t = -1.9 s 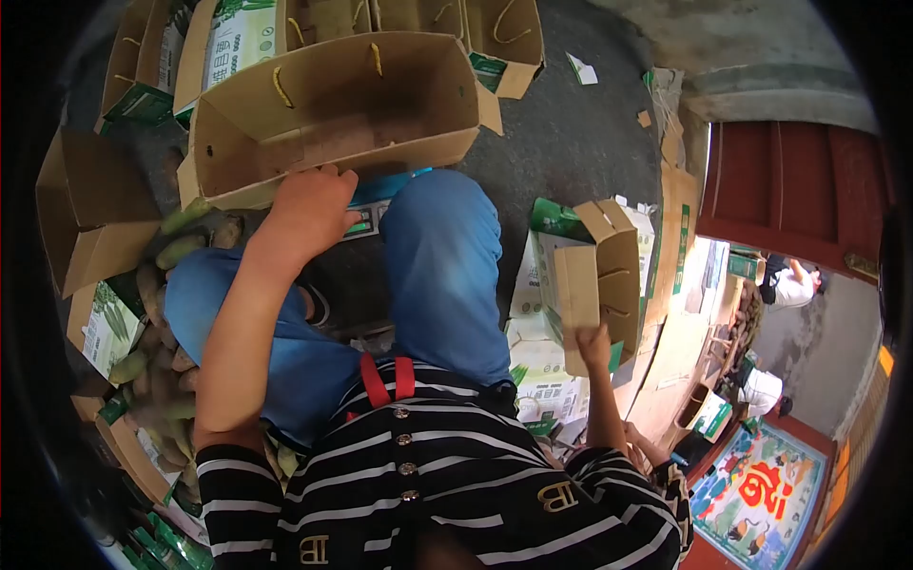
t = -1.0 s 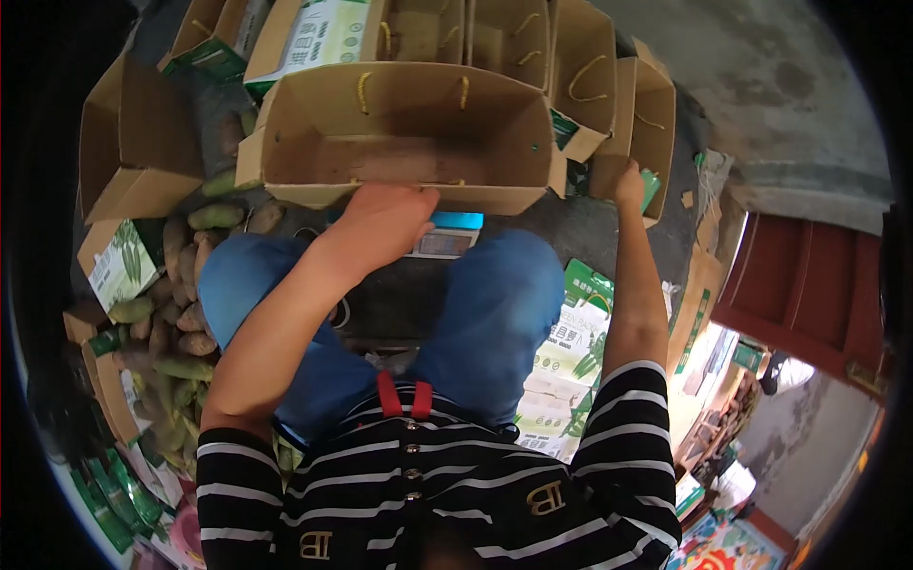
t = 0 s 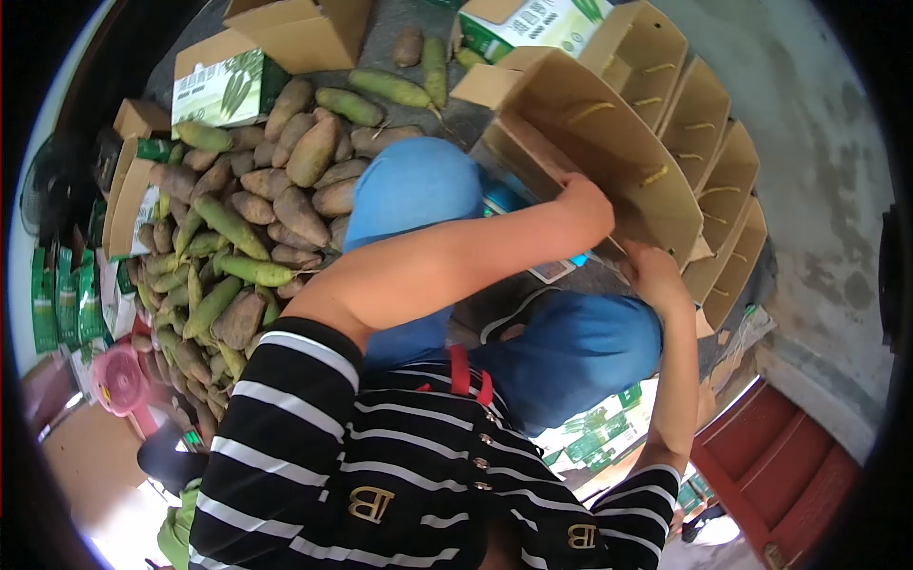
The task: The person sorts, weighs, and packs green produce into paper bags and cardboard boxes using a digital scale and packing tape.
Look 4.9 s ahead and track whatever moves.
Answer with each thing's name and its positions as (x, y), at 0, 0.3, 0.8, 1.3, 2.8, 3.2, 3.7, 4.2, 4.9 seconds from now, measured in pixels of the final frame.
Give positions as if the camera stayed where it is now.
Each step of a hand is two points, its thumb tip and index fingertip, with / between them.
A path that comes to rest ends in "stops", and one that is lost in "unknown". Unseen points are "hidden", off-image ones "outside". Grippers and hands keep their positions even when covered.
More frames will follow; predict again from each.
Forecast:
stubby reddish-brown radish: (238, 319) (238, 319) (238, 319) hidden (609, 164) hidden hidden hidden hidden
long green radish: hidden hidden hidden hidden hidden hidden hidden (276, 332) (585, 148)
left hand: (581, 233)/(586, 221) (583, 236)/(589, 221) (579, 249)/(587, 228) (450, 138)/(457, 121) (578, 183)/(587, 136) (569, 169)/(575, 143) (278, 329)/(272, 292) (278, 349)/(271, 321) (550, 129)/(529, 96)
right hand: (625, 268)/(623, 245) (616, 256)/(614, 237) (615, 263)/(616, 252) (601, 243)/(606, 225) (603, 245)/(606, 229) (601, 253)/(602, 238) (599, 244)/(599, 226) stops

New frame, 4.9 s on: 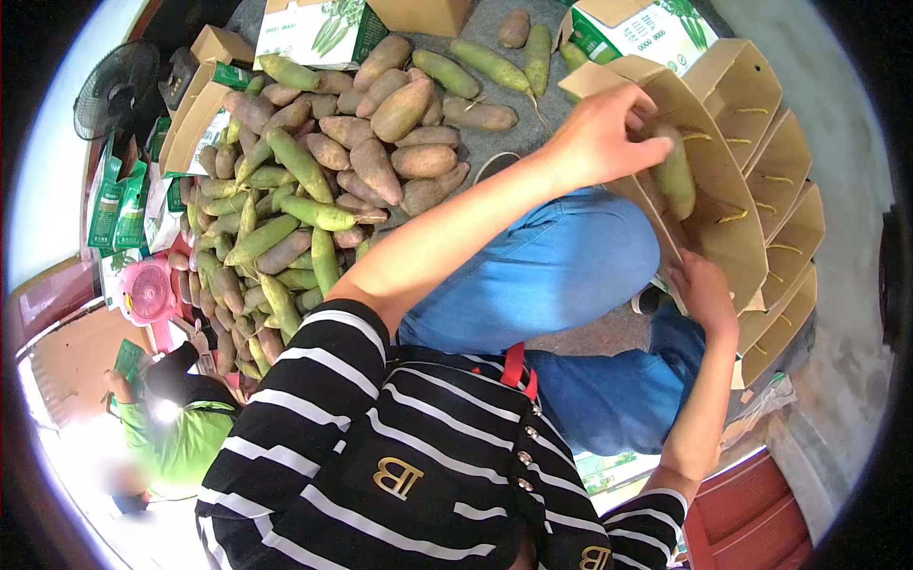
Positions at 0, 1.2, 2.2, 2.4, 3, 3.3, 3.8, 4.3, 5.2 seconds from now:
plump reddish-brown radish: (375, 171) (474, 96) (646, 176) stops
green radish with a thin root: (317, 214) (317, 214) (317, 214) (305, 209) (414, 106) (658, 103) (672, 203) stops
large green radish: (300, 164) (300, 164) (300, 164) (300, 164) (300, 164) (300, 164) (300, 164) (297, 162) (479, 49)
left hand: (665, 144)/(649, 107) (478, 119)/(466, 110) (354, 221)/(357, 209) (342, 228)/(345, 216) (398, 104)/(380, 83) (651, 98)/(635, 51) (369, 160)/(358, 155) (321, 178)/(308, 181) (458, 111)/(433, 79)

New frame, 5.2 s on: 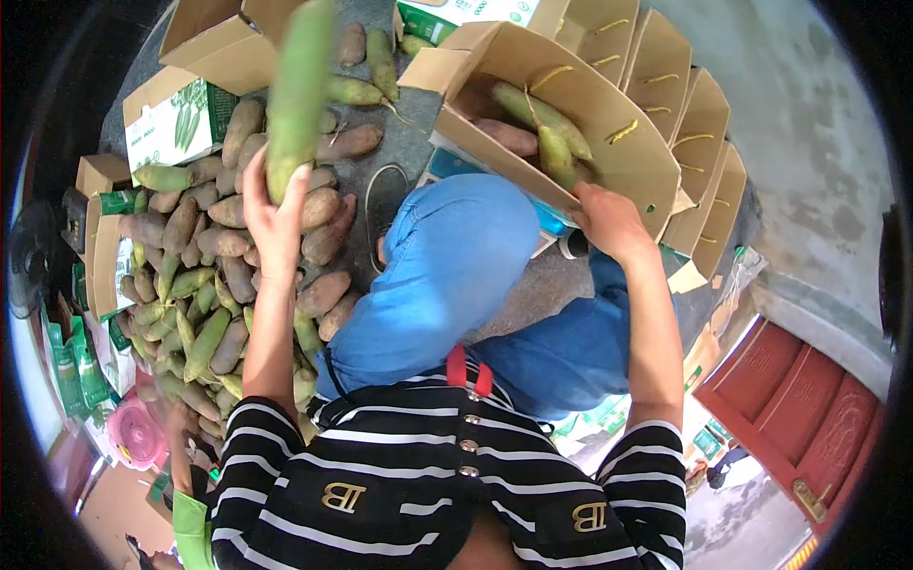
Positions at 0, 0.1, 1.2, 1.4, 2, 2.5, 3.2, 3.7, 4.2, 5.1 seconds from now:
open cardboard box with yellow handles: (556, 128) (561, 131) (540, 140) (553, 127) (579, 146) (561, 144) (577, 161) (567, 157) stops
large green radish: (298, 100) (474, 88) (625, 174) (625, 174) (625, 174) (625, 174) (618, 175) (597, 159) (584, 167) (585, 176)
slender green radish: hidden hidden (269, 341) (263, 331) (525, 85) (485, 114) stops
left hand: (302, 169)/(270, 147) (405, 148)/(394, 84) (274, 337)/(258, 339) (281, 335)/(268, 341) (505, 132)/(504, 41) (555, 175)/(562, 130) (554, 165)/(553, 141) (551, 180)/(551, 156) (544, 184)/(545, 163) (569, 172)/(570, 151)
right hand: (575, 215)/(582, 201) (574, 214)/(584, 202) (570, 208)/(575, 193) (576, 210)/(578, 194) (571, 209)/(580, 200) (569, 210)/(578, 202) (639, 157)/(644, 177) (608, 150)/(615, 132) (586, 184)/(600, 167) (600, 166)/(610, 148)

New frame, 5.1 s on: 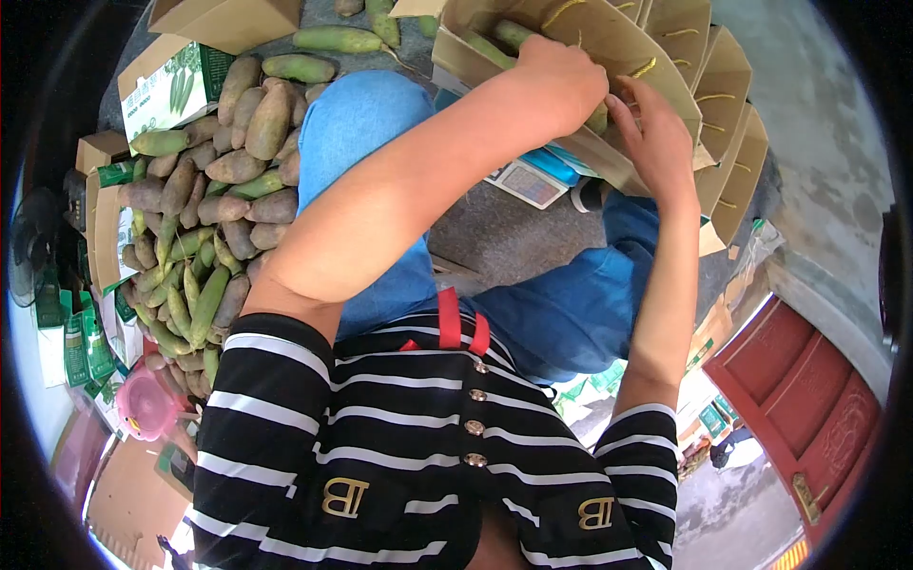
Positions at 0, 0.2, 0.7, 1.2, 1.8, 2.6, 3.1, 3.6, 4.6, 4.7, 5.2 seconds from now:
open cardboard box with yellow handles: (571, 85) (571, 85) (566, 78) (550, 64) (558, 64) (565, 71) (571, 65) (572, 91) stops
large green radish: (598, 114) (593, 97) (595, 82) (596, 98) stops
tapered reddish-brown radish: (324, 246) (324, 246) (324, 246) (324, 246) (324, 246) (324, 246) (328, 239) (325, 242) (562, 26) (601, 55) (610, 87)
left hand: (579, 103)/(579, 82) (595, 33)/outside (272, 170)/(261, 155) (278, 231)/(269, 218) (315, 168)/(310, 138) (299, 265)/(287, 248) (323, 257)/(305, 232) (328, 261)/(302, 240) (545, 33)/outside (572, 59)/(585, 2) (645, 53)/(656, 24)
right hand: (613, 98)/(624, 81) (611, 101)/(620, 85) (573, 117)/(582, 101) (556, 121)/(561, 99) (554, 128)/(562, 100) (551, 128)/(558, 98) (548, 130)/(557, 96) (596, 106)/(604, 77) (753, 552)/(746, 529) stops

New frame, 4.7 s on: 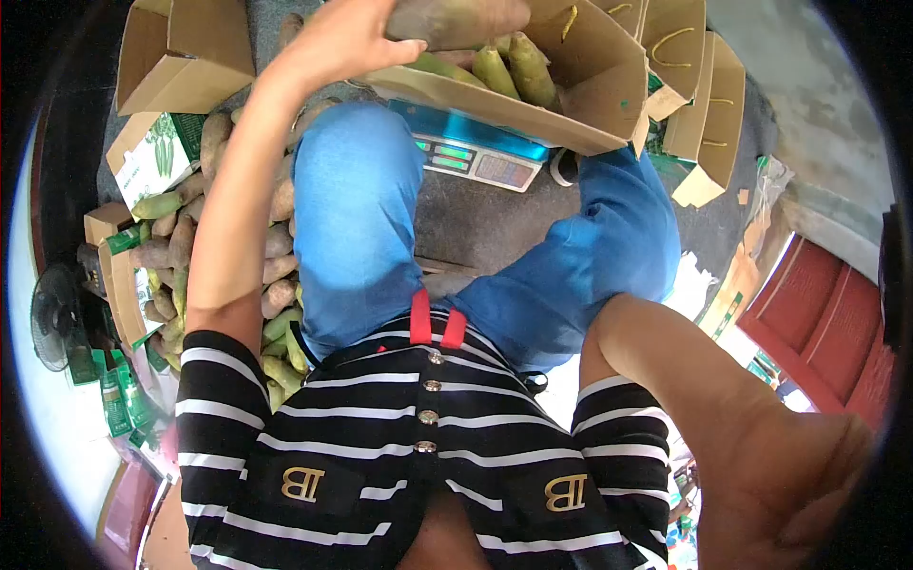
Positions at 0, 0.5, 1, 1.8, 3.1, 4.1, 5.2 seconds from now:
open cardboard box with yellow handles: (516, 71) (516, 71) (516, 71) (499, 52) (488, 44) (594, 351) hidden
tapered reddish-brown radish: (456, 20) (462, 48) (466, 46) (446, 36) (446, 36) (446, 36) hidden
left hand: (427, 37)/outside outside (457, 45)/(457, 32) (443, 79)/(445, 80) (462, 95)/(467, 83) (645, 357)/(649, 354) (516, 114)/(524, 94)

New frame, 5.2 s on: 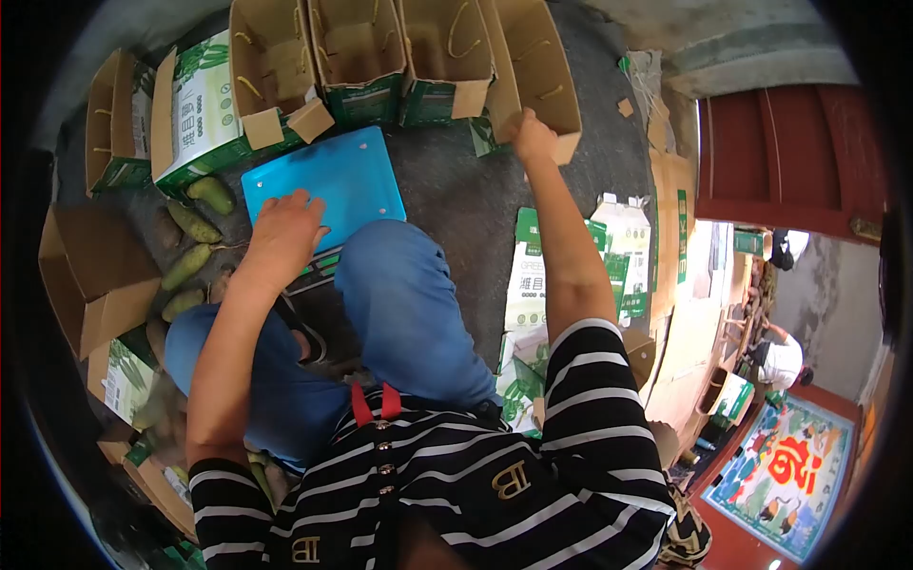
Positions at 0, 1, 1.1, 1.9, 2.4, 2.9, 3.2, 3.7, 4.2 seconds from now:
open cardboard box with yellow handles: (531, 78) (558, 178) (588, 164) (276, 170) (287, 163) stops
left hand: (318, 233)/(315, 212) (309, 249)/(303, 234) (309, 250)/(310, 236) (329, 262)/(329, 244) (376, 213)/(380, 197) (355, 235)/(348, 226) (350, 236)/(342, 228) (341, 242)/(332, 237) (337, 244)/(325, 241)
right hand: (508, 127)/(526, 117) (564, 223)/(569, 217) (583, 232)/(589, 223) (330, 211)/(313, 188) (270, 205)/(270, 195) (270, 196)/(277, 197) stops

